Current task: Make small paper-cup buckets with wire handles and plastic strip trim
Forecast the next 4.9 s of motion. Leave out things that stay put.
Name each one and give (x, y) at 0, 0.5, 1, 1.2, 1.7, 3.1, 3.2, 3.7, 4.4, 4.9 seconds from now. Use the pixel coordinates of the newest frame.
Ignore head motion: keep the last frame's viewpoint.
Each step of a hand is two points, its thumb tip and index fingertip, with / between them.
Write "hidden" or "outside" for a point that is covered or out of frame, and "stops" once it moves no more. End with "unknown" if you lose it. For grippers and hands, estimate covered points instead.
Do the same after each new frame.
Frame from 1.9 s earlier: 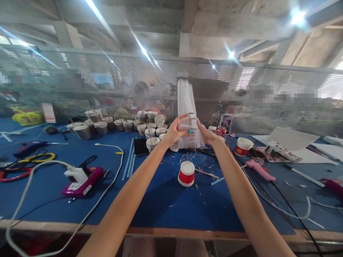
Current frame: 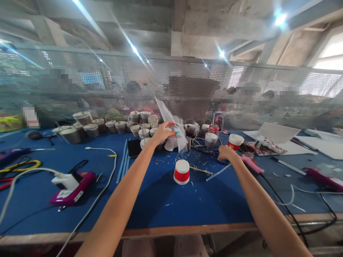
translucent white ribbed plastic sheet: (174, 125) (173, 127) (168, 123) (167, 120) (163, 121) (161, 124) (161, 123) (161, 123) (165, 122) (166, 122)
large blue-handled scissors: (211, 153) (213, 153) (214, 138) (213, 132) (204, 145) (199, 151) (200, 151) (198, 152) stops
left hand: (177, 133)/(175, 125) (180, 133)/(178, 126) (174, 124)/(171, 119) (172, 120)/(168, 115) (175, 123)/(173, 118) (174, 125)/(174, 122) (174, 123)/(175, 123) (177, 127)/(174, 124) (178, 135)/(181, 126) (179, 140)/(184, 127)
right hand: (220, 161)/(219, 153) (217, 155)/(219, 155) (216, 141)/(218, 144) (210, 137)/(211, 143) (201, 150)/(198, 152) (199, 150)/(196, 162) (200, 149)/(196, 162) (198, 150)/(194, 161) stops

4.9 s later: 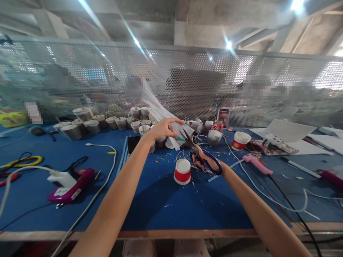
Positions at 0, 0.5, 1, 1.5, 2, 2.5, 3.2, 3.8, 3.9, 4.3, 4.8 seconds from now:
left hand: (179, 137)/(185, 124) (180, 139)/(187, 125) (180, 139)/(187, 125) (181, 140)/(187, 125) (180, 140)/(187, 126) (183, 127)/(186, 122) stops

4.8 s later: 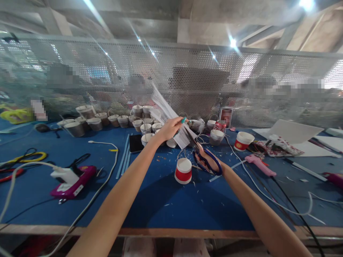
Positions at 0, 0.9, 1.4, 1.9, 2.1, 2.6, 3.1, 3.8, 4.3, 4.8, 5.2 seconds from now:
translucent white ribbed plastic sheet: (170, 118) (170, 117) (169, 116) (170, 116) (171, 118) (175, 121) (177, 121) (177, 122) (177, 121) stops
left hand: (183, 124)/(188, 121) (182, 123)/(187, 119) (182, 123)/(187, 119) (182, 123)/(188, 119) (184, 124)/(189, 120) (186, 126)/(192, 120) (191, 133)/(191, 129) (190, 136)/(194, 127) (190, 137)/(194, 127) (191, 136)/(194, 119) (189, 128)/(191, 119)

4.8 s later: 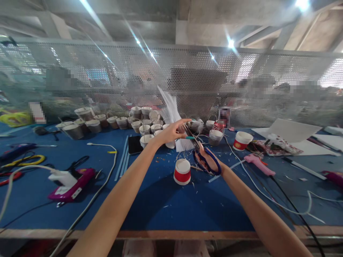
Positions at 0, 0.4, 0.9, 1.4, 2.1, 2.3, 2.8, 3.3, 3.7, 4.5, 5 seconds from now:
translucent white ribbed plastic sheet: (176, 122) (178, 123) (177, 123) (178, 124) (185, 125) (185, 126) (185, 126) (184, 126) (185, 126) (185, 129) (186, 129)
left hand: (189, 136)/(192, 120) (187, 129)/(189, 120) (184, 127)/(188, 121) (183, 137)/(188, 122) (184, 138)/(190, 122) (184, 139)/(191, 122) (185, 139)/(191, 122) (186, 139)/(191, 122) (186, 139)/(190, 122) (184, 134)/(187, 121) (185, 136)/(188, 121)

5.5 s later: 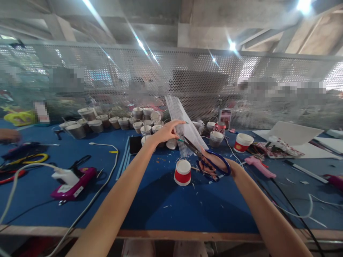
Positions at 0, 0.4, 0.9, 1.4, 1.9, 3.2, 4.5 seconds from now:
translucent white ribbed plastic sheet: (184, 128) (186, 127) (187, 129) (189, 131) stops
large blue-handled scissors: (203, 156) (201, 154) (198, 151) stops
left hand: (179, 138)/(187, 123) (182, 140)/(189, 124) (184, 141)/(190, 123) (185, 145)/(193, 127) (185, 146)/(195, 127) (186, 146)/(195, 122) (187, 146)/(194, 121)
right hand: (200, 147)/(202, 169) (199, 147)/(198, 164) (199, 148)/(195, 162) (196, 149)/(196, 165) (198, 149)/(194, 162) (196, 149)/(196, 160) (195, 149)/(198, 161)

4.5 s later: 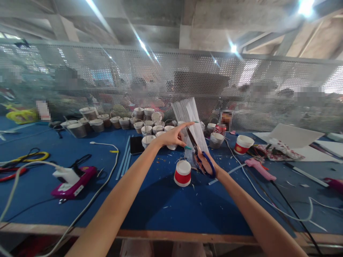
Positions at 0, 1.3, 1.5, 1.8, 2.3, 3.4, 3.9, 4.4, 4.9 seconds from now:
left hand: (187, 147)/(195, 123) (190, 140)/(193, 123) (190, 140)/(194, 123) (190, 140)/(194, 123) (190, 140)/(194, 123) (190, 142)/(195, 124) stops

